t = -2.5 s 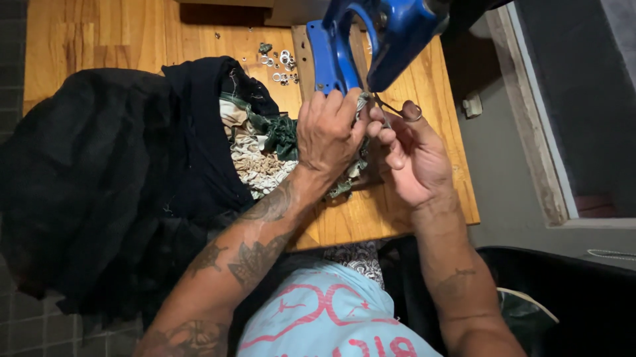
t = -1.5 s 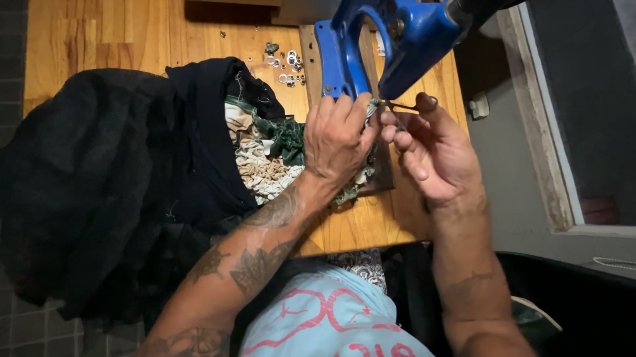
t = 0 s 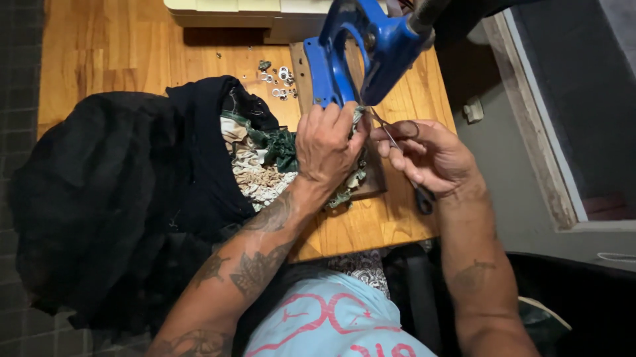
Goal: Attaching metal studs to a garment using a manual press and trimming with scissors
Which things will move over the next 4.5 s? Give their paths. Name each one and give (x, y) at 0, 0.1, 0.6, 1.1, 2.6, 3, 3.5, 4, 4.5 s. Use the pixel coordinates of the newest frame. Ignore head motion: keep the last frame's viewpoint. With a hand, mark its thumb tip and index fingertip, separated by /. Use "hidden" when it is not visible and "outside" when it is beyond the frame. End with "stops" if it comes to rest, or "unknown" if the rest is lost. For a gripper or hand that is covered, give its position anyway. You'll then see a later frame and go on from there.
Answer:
small silver scissors: (386, 129) (387, 128) (381, 132) (378, 129) (369, 128) (378, 137) (409, 124) (412, 121) hidden
right hand: (406, 127)/(378, 138) (408, 126)/(380, 138) (397, 131)/(375, 139) (392, 129)/(374, 137) (370, 139)/(359, 130) (384, 141)/(382, 135) (411, 145)/(417, 149) (417, 145)/(416, 144) (372, 115)/(374, 109)

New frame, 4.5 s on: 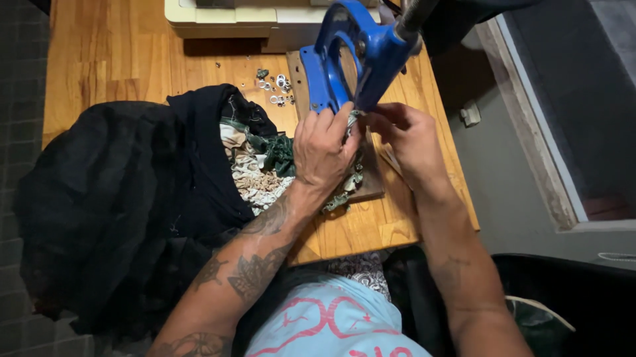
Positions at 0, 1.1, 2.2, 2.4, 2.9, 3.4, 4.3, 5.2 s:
small silver scissors: hidden hidden hidden hidden hidden hidden (409, 140) (393, 136)
green and white ruffled garment: (350, 180) (351, 178) (330, 183) (331, 185) (334, 181) stops
left hand: (356, 123)/(351, 105) (355, 126)/(349, 115) (358, 115)/(353, 111) (357, 112)/(352, 109) (353, 113)/(346, 110) (358, 109)/(350, 110) (360, 119)/(355, 104) (359, 121)/(355, 108)
right hand: (366, 118)/(369, 112) (367, 112)/(362, 113) (362, 120)/(368, 112) (361, 121)/(366, 114) (358, 120)/(365, 109) (358, 123)/(363, 113) (410, 148)/(418, 143) (408, 139)/(393, 132)

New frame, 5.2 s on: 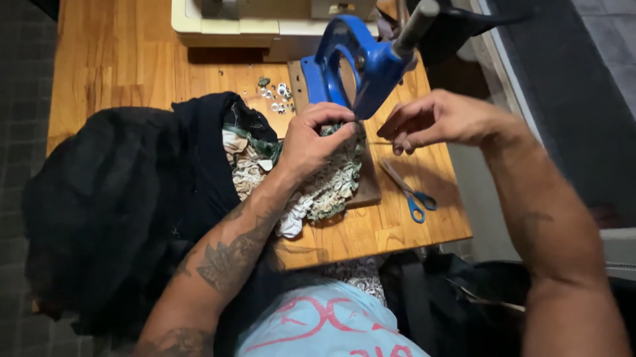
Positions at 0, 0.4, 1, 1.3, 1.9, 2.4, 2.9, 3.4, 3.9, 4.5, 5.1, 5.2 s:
small silver scissors: (388, 145) (382, 124) (386, 120) (386, 119) (374, 128) (368, 133) (367, 138) (373, 139) stops
left hand: (355, 130)/(352, 117) (353, 132)/(352, 118) (353, 132)/(352, 118) (353, 131)/(352, 117) (354, 133)/(351, 118) (354, 132)/(353, 118) (354, 130)/(354, 117) (353, 130)/(352, 124) (354, 130)/(353, 124) (353, 130)/(350, 131) stops
right hand: (402, 148)/(388, 141) (403, 127)/(385, 126) (403, 119)/(382, 118) (403, 117)/(384, 117) (391, 144)/(380, 138) (386, 159)/(381, 151) (377, 163)/(372, 147) (385, 155)/(378, 145) (382, 154)/(377, 149) (384, 154)/(376, 146) (385, 156)/(382, 152) (384, 157)/(382, 151)

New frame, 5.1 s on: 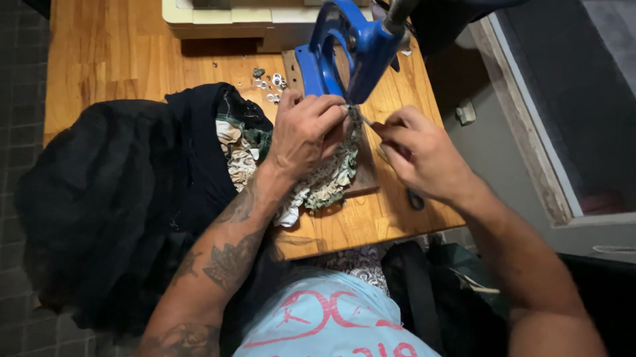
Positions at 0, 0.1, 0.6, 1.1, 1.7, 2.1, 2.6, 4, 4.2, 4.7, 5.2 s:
small silver scissors: (369, 123) (370, 120) (364, 122) (399, 122) hidden hidden hidden (409, 140) (409, 140) (409, 140) hidden
press lever with blue grip: hidden hidden hidden hidden hidden hidden hidden (455, 10) (527, 23) outside outside
left hand: (346, 119)/(342, 118) (345, 118)/(342, 118) (347, 119)/(348, 109) (347, 124)/(346, 110) (347, 114)/(345, 106) (347, 115)/(344, 107) (344, 117)/(346, 104) (348, 120)/(348, 106) (350, 127)/(351, 109) (350, 127)/(348, 108) (349, 123)/(345, 103)
right hand: (381, 142)/(378, 138) (381, 143)/(378, 137) (374, 151)/(362, 134) (400, 136)/(399, 126) (392, 136)/(391, 126) (370, 127)/(366, 118) (354, 117)/(359, 114) outside outside outside outside/(603, 176)

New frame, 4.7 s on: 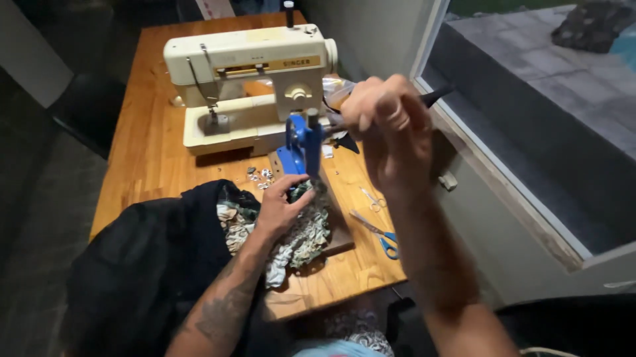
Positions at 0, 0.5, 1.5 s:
press lever with blue grip: (358, 114) (375, 139) (379, 134)
right hand: (387, 100)/(371, 126) (405, 158)/(375, 173) (376, 151)/(386, 96)

